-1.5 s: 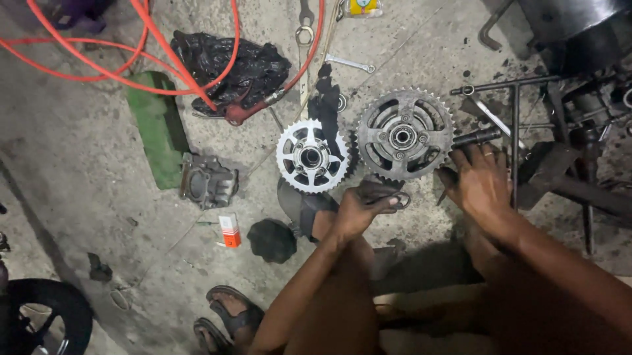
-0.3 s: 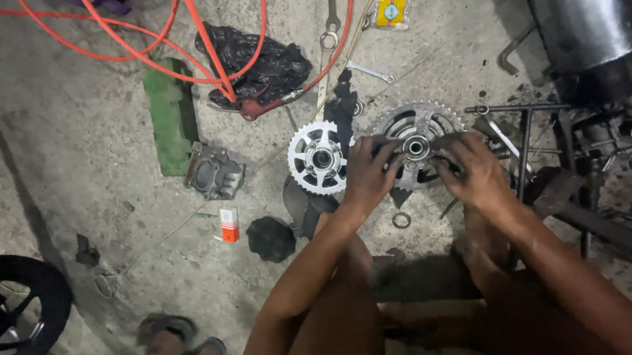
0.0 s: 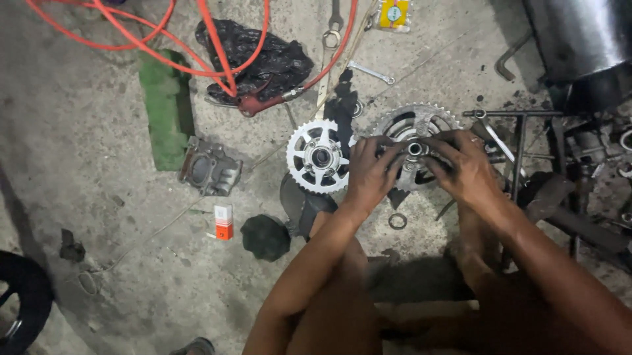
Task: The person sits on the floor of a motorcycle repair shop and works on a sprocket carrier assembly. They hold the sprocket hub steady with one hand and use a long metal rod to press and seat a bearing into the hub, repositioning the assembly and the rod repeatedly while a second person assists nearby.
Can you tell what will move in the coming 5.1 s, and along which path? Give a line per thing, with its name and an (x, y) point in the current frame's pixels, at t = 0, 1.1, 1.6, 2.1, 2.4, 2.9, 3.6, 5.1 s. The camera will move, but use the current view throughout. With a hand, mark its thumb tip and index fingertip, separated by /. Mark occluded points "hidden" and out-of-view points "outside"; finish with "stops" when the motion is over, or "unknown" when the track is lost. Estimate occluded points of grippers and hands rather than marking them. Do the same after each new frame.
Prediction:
long black T-handle metal rod: (517, 166) (517, 166) (517, 166) (536, 170) (543, 174) (595, 183) (490, 210) (498, 210)
left hand: (401, 160)/(405, 142) (413, 165)/(410, 141) (422, 167)/(413, 142) (420, 169)/(411, 143) (421, 173)/(412, 146) (418, 175)/(408, 147) (416, 174)/(409, 145) (403, 165)/(415, 148)
right hand: (425, 162)/(424, 138) (424, 162)/(430, 145) (519, 229)/(543, 219) (537, 241)/(555, 231) (562, 230)/(559, 237) (595, 262)/(601, 265) (550, 270)/(549, 244) (566, 274)/(560, 240)

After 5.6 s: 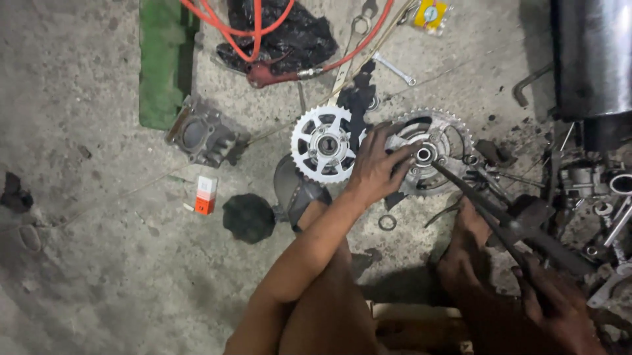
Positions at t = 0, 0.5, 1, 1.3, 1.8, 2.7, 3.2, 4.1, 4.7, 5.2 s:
long black T-handle metal rod: (489, 219) (487, 217) (485, 215) (487, 213) (490, 209) (492, 208) (487, 206) (491, 209) (493, 217) (523, 194)
left hand: (408, 161)/(419, 144) (406, 159)/(409, 131) (390, 159)/(397, 124) (392, 162)/(397, 125) (391, 163)/(398, 125) (399, 176)/(413, 157) (400, 172)/(413, 158) (399, 171)/(416, 154) (396, 173)/(415, 150) (415, 164)/(421, 151)
right hand: (526, 281)/(528, 263) (522, 275)/(524, 251) (516, 268)/(519, 246) (517, 267)/(517, 242) (520, 268)/(521, 239) (526, 271)/(527, 245) (526, 279)/(526, 248) (525, 267)/(529, 246) (529, 278)/(528, 252) (528, 255)/(529, 252)

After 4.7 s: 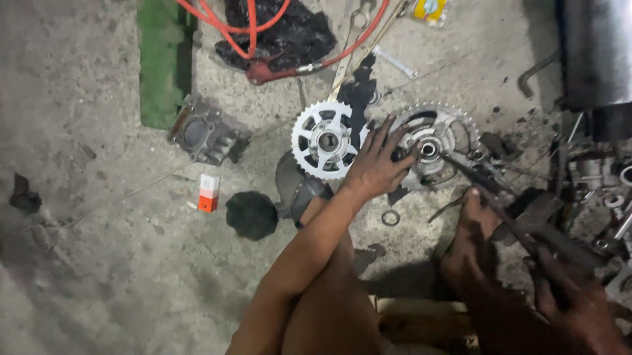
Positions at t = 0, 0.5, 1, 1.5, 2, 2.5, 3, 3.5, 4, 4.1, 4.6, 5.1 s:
large worn gray sprocket with hub: (430, 148) (435, 149) (433, 145) (428, 144) (431, 146) (433, 138) (411, 144) (410, 142) (416, 160) (413, 168) (415, 170) (403, 171)
long black T-handle metal rod: (504, 215) (575, 191) outside outside outside outside (559, 168) (579, 136) outside outside outside outside
left hand: (402, 171)/(421, 147) (420, 162)/(427, 147) (424, 168)/(428, 156) (415, 174)/(427, 161) (413, 180)/(433, 153) (403, 161)/(425, 139) (380, 164)/(387, 127) (378, 164)/(391, 124) (403, 206)/(414, 168) (407, 221)/(414, 175) (408, 174)/(392, 151) (372, 190)/(364, 180)
right hand: (543, 278)/(541, 251) (541, 254)/(543, 250) (532, 240)/(529, 234) (516, 244)/(520, 230) (525, 239)/(528, 227) (542, 240)/(530, 248) (524, 254)/(521, 239) (519, 227)/(512, 220) (548, 210)/(543, 201) (545, 209)/(547, 199) (526, 215)/(534, 196) (452, 166)/(452, 145)

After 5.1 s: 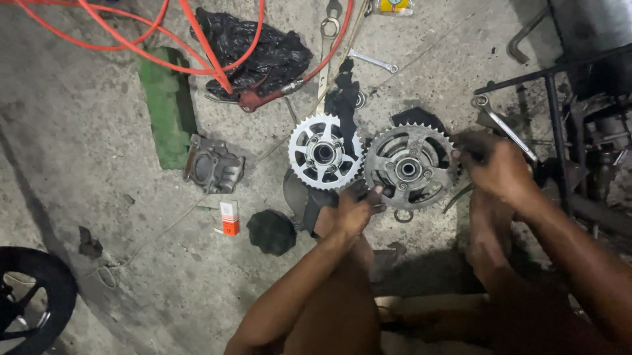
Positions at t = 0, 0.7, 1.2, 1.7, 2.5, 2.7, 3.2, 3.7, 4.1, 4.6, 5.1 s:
large worn gray sprocket with hub: (410, 168) (438, 132) (443, 130) (444, 129) (443, 132) (443, 132) (443, 131) (442, 131) (440, 129) (443, 130) (438, 128)
left hand: (381, 190)/(374, 181) (431, 163)/(431, 136) (430, 149)/(446, 122) (423, 148)/(431, 136) (427, 156)/(426, 140) (430, 150)/(426, 133) (428, 149)/(431, 131) (431, 149)/(431, 124) (440, 145)/(427, 119) (454, 148)/(427, 116) (451, 145)/(422, 111)
right hand: (459, 157)/(457, 134) (548, 143)/(564, 134) (520, 148)/(524, 143) (469, 152)/(469, 137) (452, 150)/(455, 125) (448, 152)/(460, 124) (448, 151)/(459, 123) (456, 144)/(463, 128) (451, 133)/(492, 93) (462, 137)/(495, 98) (455, 131)/(490, 91)

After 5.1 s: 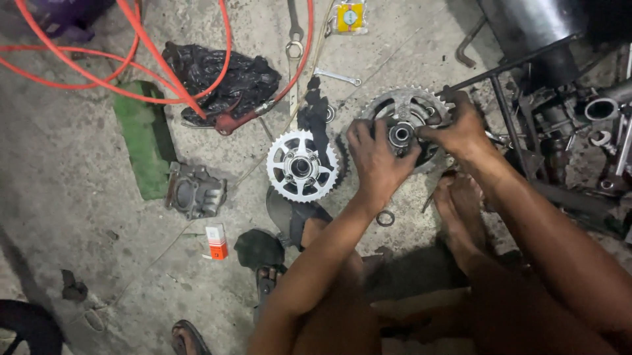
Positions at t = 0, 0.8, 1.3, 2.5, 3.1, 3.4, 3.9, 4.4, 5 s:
large worn gray sprocket with hub: (403, 132) (391, 130) (404, 138) (410, 139) (416, 144) (413, 145) (411, 157) (404, 152) (364, 136)
long black T-handle metal rod: (512, 135) (512, 135) (512, 135) (512, 135) (512, 135) (512, 135) (512, 135) (504, 163) (401, 204)
left hand: (416, 147)/(385, 119) (392, 123)/(349, 104) (377, 129)/(359, 126) (401, 135)/(391, 122) (402, 142)/(390, 127) (401, 138)/(371, 113) (400, 162)/(374, 134) (398, 160)/(369, 141) (361, 149)/(339, 136)
right hand: (418, 133)/(444, 94) (418, 122)/(422, 103) (415, 137)/(415, 114) (413, 137)/(415, 118) (418, 137)/(450, 99) (414, 136)/(436, 98) (484, 149)/(530, 130) (534, 177)/(549, 165) (500, 215)/(498, 196)

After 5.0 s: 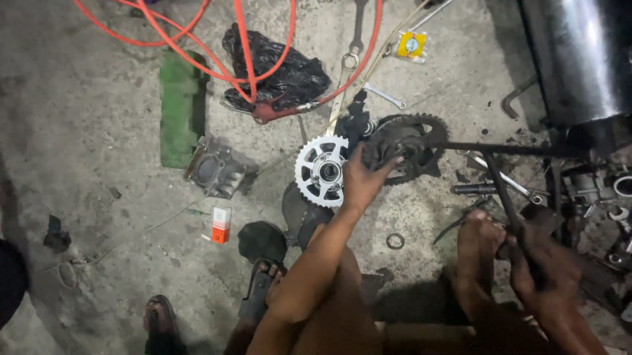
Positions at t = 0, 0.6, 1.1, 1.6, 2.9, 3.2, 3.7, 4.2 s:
large worn gray sprocket with hub: (406, 149) (402, 148) (408, 148) (410, 145) (435, 150) (435, 142) stops
long black T-handle metal rod: (504, 197) (492, 205) (467, 192) (495, 198) (493, 178) (478, 195) (480, 188) (501, 183)
left hand: (402, 160)/(381, 144) (396, 154)/(375, 140) (400, 157)/(380, 142) (400, 157)/(380, 142) (432, 183)/(402, 162) (425, 173)/(406, 155) (423, 172)/(416, 160) (426, 175)/(416, 164)
right hand: (519, 251)/(523, 232) (504, 248)/(507, 225) (497, 248)/(501, 220) (501, 247)/(505, 220) (517, 231)/(522, 209) (511, 243)/(511, 215) (525, 249)/(521, 214) (534, 250)/(535, 218)

